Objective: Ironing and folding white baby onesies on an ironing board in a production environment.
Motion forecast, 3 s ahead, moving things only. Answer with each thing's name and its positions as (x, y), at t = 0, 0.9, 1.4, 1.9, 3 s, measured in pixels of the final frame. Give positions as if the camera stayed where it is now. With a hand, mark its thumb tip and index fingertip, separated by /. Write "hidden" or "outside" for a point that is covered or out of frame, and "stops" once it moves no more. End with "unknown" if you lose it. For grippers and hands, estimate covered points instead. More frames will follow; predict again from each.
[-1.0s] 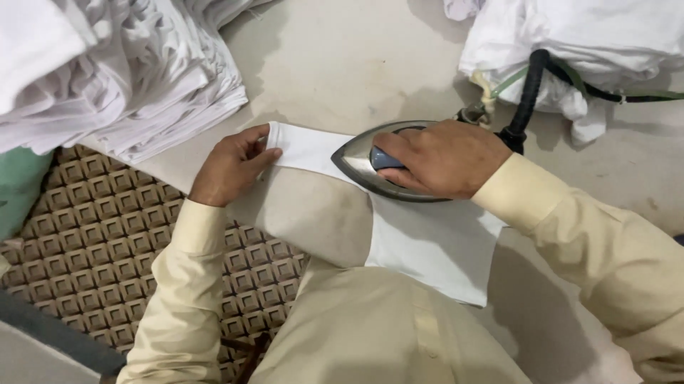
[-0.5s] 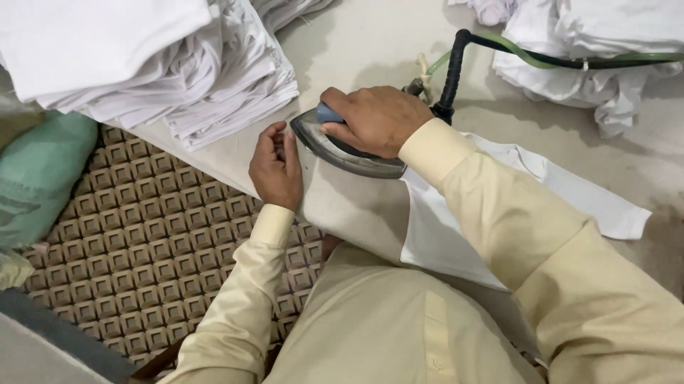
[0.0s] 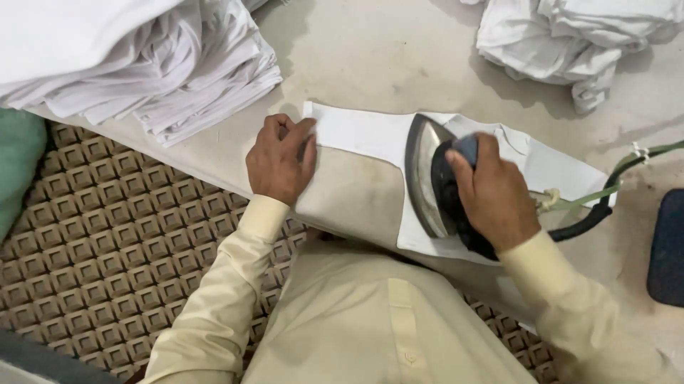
steam iron with blue handle: (454, 190) (538, 202) (578, 288) (678, 238) hidden
white long-sleeved baby shirt: (454, 183) (454, 183) (454, 183) (454, 183) outside
left hand: (312, 135)/(308, 127) (314, 132)/(314, 123) (316, 135)/(314, 124) (319, 127)/(301, 116) outside
right hand: (448, 157)/(469, 143) (558, 154)/(577, 161) (596, 250)/(582, 243) outside outside

